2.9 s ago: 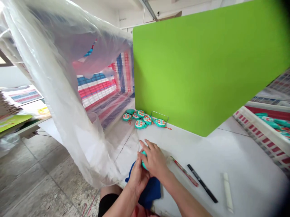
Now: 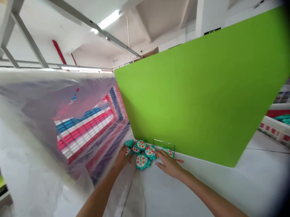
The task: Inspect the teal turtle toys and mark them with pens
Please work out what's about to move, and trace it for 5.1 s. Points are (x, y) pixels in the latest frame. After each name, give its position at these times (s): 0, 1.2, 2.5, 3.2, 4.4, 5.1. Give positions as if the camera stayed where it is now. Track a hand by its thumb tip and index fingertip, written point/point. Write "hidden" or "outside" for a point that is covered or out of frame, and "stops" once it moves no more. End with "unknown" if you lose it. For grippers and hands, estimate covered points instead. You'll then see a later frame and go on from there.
teal turtle toy: (142, 162) outside outside outside outside outside
teal turtle toy: (136, 149) (161, 199) (160, 213) stops
teal turtle toy: (150, 153) (190, 193) (188, 192) stops
teal turtle toy: (141, 145) (172, 189) (166, 188) stops
right hand: (158, 163)/(153, 152) (176, 199)/(167, 180) outside outside outside outside

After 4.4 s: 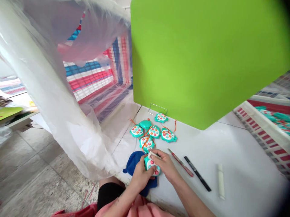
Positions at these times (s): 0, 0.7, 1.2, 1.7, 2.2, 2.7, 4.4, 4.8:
teal turtle toy: (153, 165) (152, 166) (152, 165) (150, 165) (146, 166) (146, 167) stops
teal turtle toy: (147, 143) (147, 143) (147, 143) (147, 143) (147, 143) (147, 143) (174, 178) (174, 179)
small white wiping pad: (152, 155) (155, 158) (159, 159) (165, 157) (174, 159) stops
left hand: (156, 165)/(151, 156) (156, 168)/(152, 157) (154, 167)/(149, 157) (153, 166)/(147, 154) (147, 165)/(142, 156) (145, 167)/(140, 157) (177, 181)/(170, 166) (176, 181)/(170, 164)
right hand: (150, 155)/(150, 153) (150, 157)/(151, 157) (158, 148)/(156, 150) (163, 156)/(161, 150) (195, 169)/(194, 166) (166, 152)/(163, 149) (186, 179)/(178, 168) (187, 178)/(178, 169)

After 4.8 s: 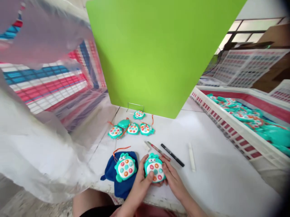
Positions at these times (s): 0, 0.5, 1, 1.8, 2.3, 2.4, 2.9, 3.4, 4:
teal turtle toy: (155, 169) (155, 169) (153, 170) (158, 175) (156, 175) (157, 176) (156, 173) (153, 176) (152, 174)
small white wiping pad: (147, 146) (147, 146) (147, 146) (147, 146) (147, 146) (147, 146) (147, 146) (151, 156) (155, 165)
left hand: (152, 169)/(148, 155) (161, 181)/(148, 154) (151, 170)/(144, 153) (149, 166)/(152, 173) (150, 169)/(153, 166) (147, 166)/(153, 168) (147, 166)/(152, 170) (146, 167)/(148, 164) (148, 167)/(145, 161)
right hand: (162, 163)/(156, 158) (158, 167)/(157, 158) (159, 176)/(157, 156) (160, 173)/(157, 173) (161, 172)/(159, 173) (162, 173)/(158, 173) (166, 153)/(163, 152) (146, 142)/(144, 139) (163, 177)/(156, 170)

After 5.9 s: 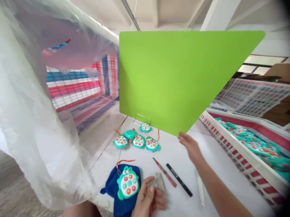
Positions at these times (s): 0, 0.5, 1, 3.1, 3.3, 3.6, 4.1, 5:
teal turtle toy: (145, 128) (145, 127) (169, 150) (168, 165) (169, 163) (167, 165) (155, 178) (156, 193)
large translucent plastic bag: (43, 105) (43, 105) (43, 105) hidden (108, 90) (104, 109) stops
right hand: (181, 138)/(181, 134) (142, 127)/(144, 124) (176, 145)/(167, 142) (174, 164)/(165, 163) (175, 163)/(165, 160) (173, 162)/(163, 159) (163, 173)/(153, 169) (157, 206)/(159, 177)

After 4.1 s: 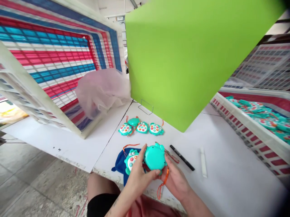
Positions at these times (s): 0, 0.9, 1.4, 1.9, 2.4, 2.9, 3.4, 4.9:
teal turtle toy: (155, 157) (156, 168) (156, 169) (152, 163) (161, 163) (161, 166) hidden hidden
teal turtle toy: (156, 129) (156, 129) (156, 129) (156, 129) (156, 129) (156, 129) (156, 129) (158, 169)
left hand: (159, 170)/(146, 146) (145, 159)/(146, 154) (143, 161)/(145, 155) (143, 159)/(143, 152) (152, 161)/(151, 151) (162, 172)/(153, 150) (168, 181)/(166, 166) (167, 184)/(149, 149)
right hand: (164, 153)/(154, 150) (159, 179)/(161, 156) (162, 165)/(157, 157) (166, 163)/(161, 153) (170, 157)/(162, 152) (164, 162)/(162, 154) (247, 127)/(240, 119) (166, 167)/(162, 154)

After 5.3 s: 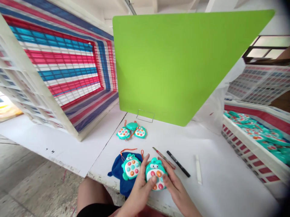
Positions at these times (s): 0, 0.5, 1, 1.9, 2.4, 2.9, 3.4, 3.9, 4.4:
teal turtle toy: (132, 126) (132, 126) (132, 126) (151, 125) (155, 168) (154, 171) (153, 167) (153, 170) (155, 171)
left hand: (154, 176)/(148, 156) (165, 190)/(150, 156) (165, 184)/(163, 174) (155, 172)/(155, 165) (148, 161)/(148, 155) (162, 179)/(146, 153) (158, 176)/(145, 152) (163, 188)/(145, 151) (167, 196)/(147, 153)
right hand: (162, 172)/(158, 158) (165, 169)/(160, 162) (215, 131)/(209, 126) (153, 125)/(150, 123) (162, 164)/(157, 157) unknown

